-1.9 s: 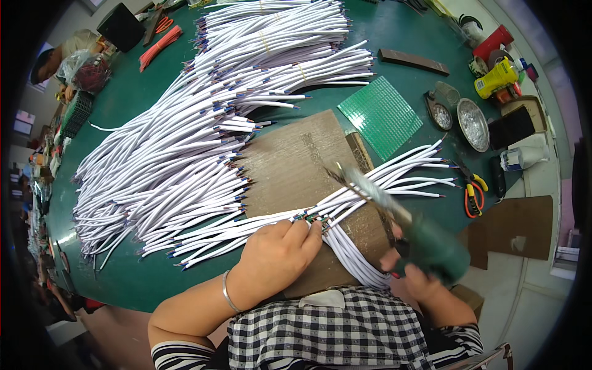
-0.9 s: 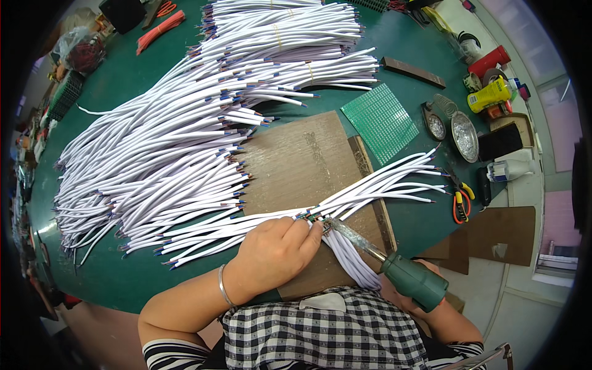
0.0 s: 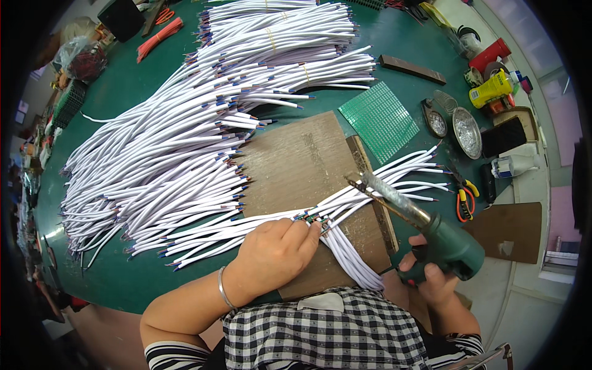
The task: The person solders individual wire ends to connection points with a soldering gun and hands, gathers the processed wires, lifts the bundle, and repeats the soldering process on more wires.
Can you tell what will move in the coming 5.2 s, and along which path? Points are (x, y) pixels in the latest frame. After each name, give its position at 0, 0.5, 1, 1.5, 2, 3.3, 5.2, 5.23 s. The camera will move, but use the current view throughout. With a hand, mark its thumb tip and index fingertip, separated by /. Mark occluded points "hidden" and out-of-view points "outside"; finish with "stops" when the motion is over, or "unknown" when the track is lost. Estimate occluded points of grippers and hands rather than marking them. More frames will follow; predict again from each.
green soldering gun: (440, 239) (418, 202) (375, 178) (372, 176) (357, 184) (390, 271) (379, 197) (382, 195)
left hand: (306, 241)/(313, 227) (305, 243)/(315, 227) (297, 246)/(302, 232) (291, 239)/(292, 226) (294, 234)/(297, 222) (292, 240)/(298, 225) (300, 243)/(302, 233) (297, 241)/(300, 231)
right hand: (423, 270)/(415, 234) (409, 239)/(405, 197) (374, 209)/(356, 178) (370, 210)/(358, 177) (355, 223)/(339, 184) (380, 280)/(376, 280) (380, 236)/(356, 188) (380, 234)/(357, 186)

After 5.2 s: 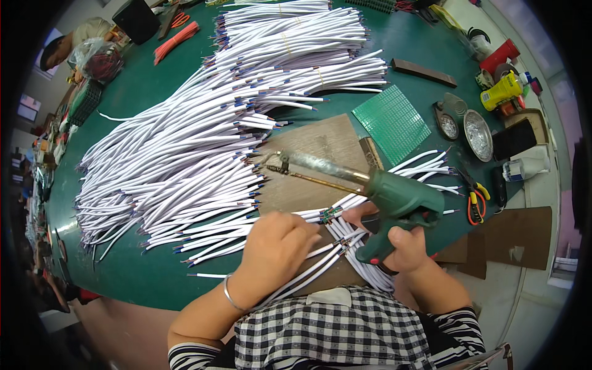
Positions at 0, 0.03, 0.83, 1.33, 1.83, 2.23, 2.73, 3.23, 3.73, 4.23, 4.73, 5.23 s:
green soldering gun: (388, 195) (392, 193) (385, 189) (379, 190) (400, 200) (412, 276) (406, 278) (405, 279) (433, 266) (381, 171) (398, 184) (379, 183)
right hand: (388, 233)/(367, 188) (389, 231)/(368, 185) (383, 230)/(362, 187) (372, 230)/(358, 187) (393, 240)/(377, 199) (395, 291)/(392, 277) (395, 289)/(394, 278) (395, 290)/(393, 283) (409, 285)/(411, 257) (381, 207)/(368, 173) (390, 221)/(379, 182) (373, 222)/(364, 179)

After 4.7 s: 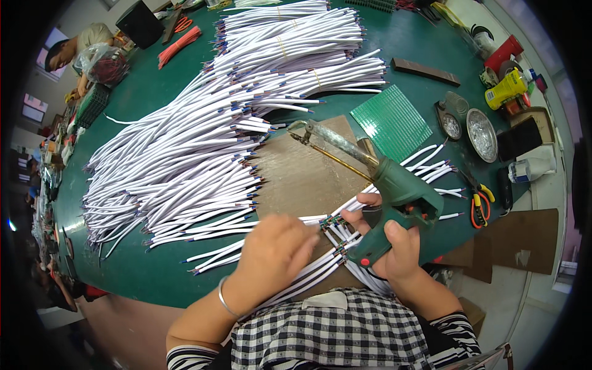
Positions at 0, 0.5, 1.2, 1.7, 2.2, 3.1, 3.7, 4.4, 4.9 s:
green soldering gun: (396, 187) (376, 185) (368, 197) (421, 248) (399, 277) (395, 278) (431, 251) (440, 240) (394, 188)
left hand: (314, 245)/(316, 233) (316, 233)/(315, 224) (317, 235)/(318, 229) (313, 239)/(320, 229) (315, 237)/(321, 229) (315, 238)/(320, 230) (315, 237)/(319, 231) (320, 238)/(322, 227) (325, 245)/(332, 232)
right hand: (387, 224)/(377, 185) (369, 225)/(361, 181) (354, 237)/(353, 195) (398, 272)/(384, 242) (388, 285)/(387, 281) (381, 295)/(385, 277) (408, 276)/(407, 245) (420, 268)/(415, 228) (391, 223)/(375, 185)

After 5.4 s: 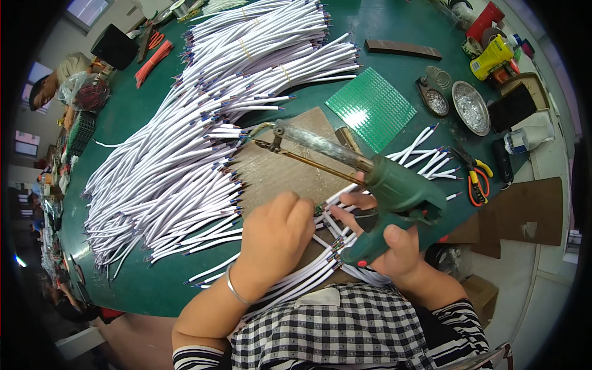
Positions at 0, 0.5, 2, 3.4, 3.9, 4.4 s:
green soldering gun: (392, 187) (377, 177) (402, 256) (431, 244) (358, 148) (378, 187)
left hand: (306, 220)/(309, 210) (313, 214)/(310, 207) (307, 223)/(311, 212) (307, 224)/(312, 212) (308, 225)/(313, 215) (317, 255)/(322, 248)
right hand: (386, 229)/(366, 178) (370, 218)/(355, 172) (389, 272)/(389, 264) (401, 266)/(400, 243) (367, 191)/(341, 145) (384, 216)/(361, 177)

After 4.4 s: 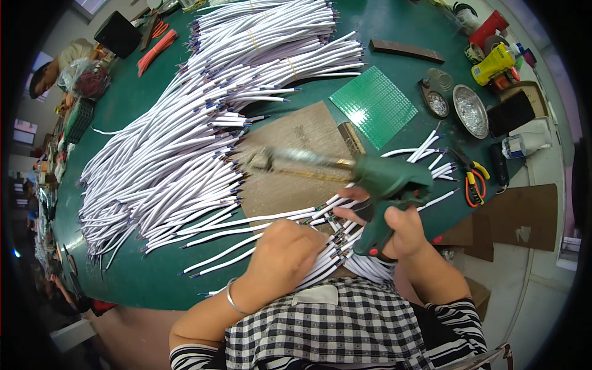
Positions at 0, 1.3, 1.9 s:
green soldering gun: (381, 181) (366, 176) (388, 173)
left hand: (317, 248)/(322, 241) (309, 226)/(312, 219) (312, 230)/(317, 218)
right hand: (386, 210)/(364, 170) (364, 211)/(347, 169) (387, 210)/(369, 171)

